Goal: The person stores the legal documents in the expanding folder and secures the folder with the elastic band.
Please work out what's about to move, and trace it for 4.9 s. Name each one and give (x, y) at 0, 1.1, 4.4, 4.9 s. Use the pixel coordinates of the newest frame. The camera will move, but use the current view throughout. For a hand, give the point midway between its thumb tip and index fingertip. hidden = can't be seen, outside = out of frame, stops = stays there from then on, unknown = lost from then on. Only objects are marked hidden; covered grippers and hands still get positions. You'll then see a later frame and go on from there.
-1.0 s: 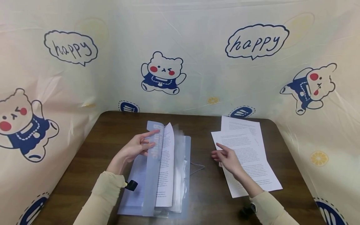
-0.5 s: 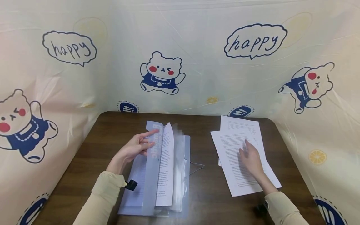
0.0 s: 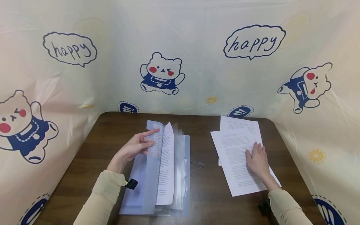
stack of printed white documents: (245, 161) (249, 161) hidden (207, 167)
right hand: (248, 147) (259, 160) unknown

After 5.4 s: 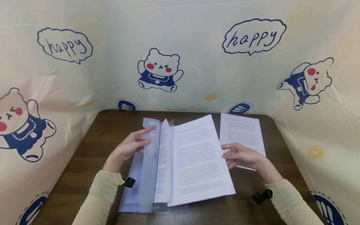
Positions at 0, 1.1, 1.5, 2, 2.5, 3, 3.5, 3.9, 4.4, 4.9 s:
translucent blue expanding folder: (154, 171) (156, 171) (156, 171) (159, 172) (161, 172) stops
stack of printed white documents: (198, 161) (185, 161) (181, 161) (179, 161) stops
right hand: (213, 156) (194, 158) (186, 157) (180, 158) (176, 160) (172, 160) (175, 161) (193, 158) (224, 153) (237, 147)

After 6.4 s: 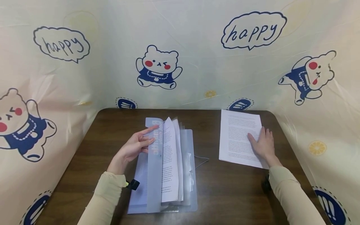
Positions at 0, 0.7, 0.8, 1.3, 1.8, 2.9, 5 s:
stack of printed white documents: (242, 138) (245, 138) (246, 138) (251, 140) (251, 140) (238, 137) (218, 159)
right hand: (252, 131) (256, 133) (257, 133) (265, 140) (265, 141) (255, 135) (235, 149)

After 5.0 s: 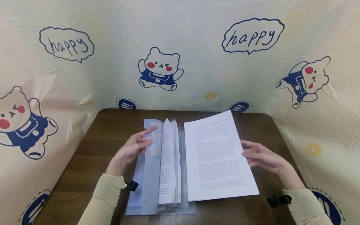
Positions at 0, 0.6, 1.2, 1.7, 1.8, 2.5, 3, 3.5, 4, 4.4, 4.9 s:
translucent blue expanding folder: (160, 173) (160, 172) (161, 172) (162, 172) (162, 172) (164, 172) (165, 173) (166, 172) (170, 172) stops
stack of printed white documents: (218, 158) (209, 165) (202, 162) (196, 163) (194, 164) (189, 164) (188, 165) (187, 166) (193, 167) stops
left hand: (149, 135) (149, 135) (151, 135) (153, 135) (153, 135) (156, 135) (157, 135) (158, 134) (156, 134) (158, 135) (160, 135)
right hand: (234, 149) (223, 154) (213, 152) (203, 155) (201, 156) (192, 158) (186, 161) (183, 164) (192, 163) (187, 164) (185, 166)

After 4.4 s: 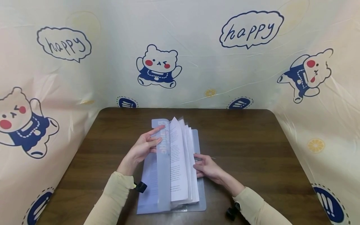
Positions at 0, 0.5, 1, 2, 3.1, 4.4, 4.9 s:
left hand: (158, 133) (159, 133) (161, 134) (170, 138) (187, 138) (192, 144) (192, 144)
right hand: (187, 161) (185, 163) (190, 164) (200, 175) (189, 187) (189, 191) (189, 191)

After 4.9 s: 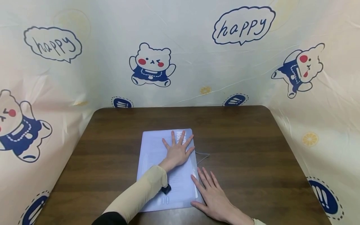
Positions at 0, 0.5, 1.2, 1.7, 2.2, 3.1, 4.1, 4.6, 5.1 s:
left hand: (188, 142) (182, 146) (152, 160) (152, 161) unknown
right hand: (185, 189) (185, 190) (185, 190) (187, 185) (199, 162) (195, 159) (180, 160) (178, 162) (176, 160)

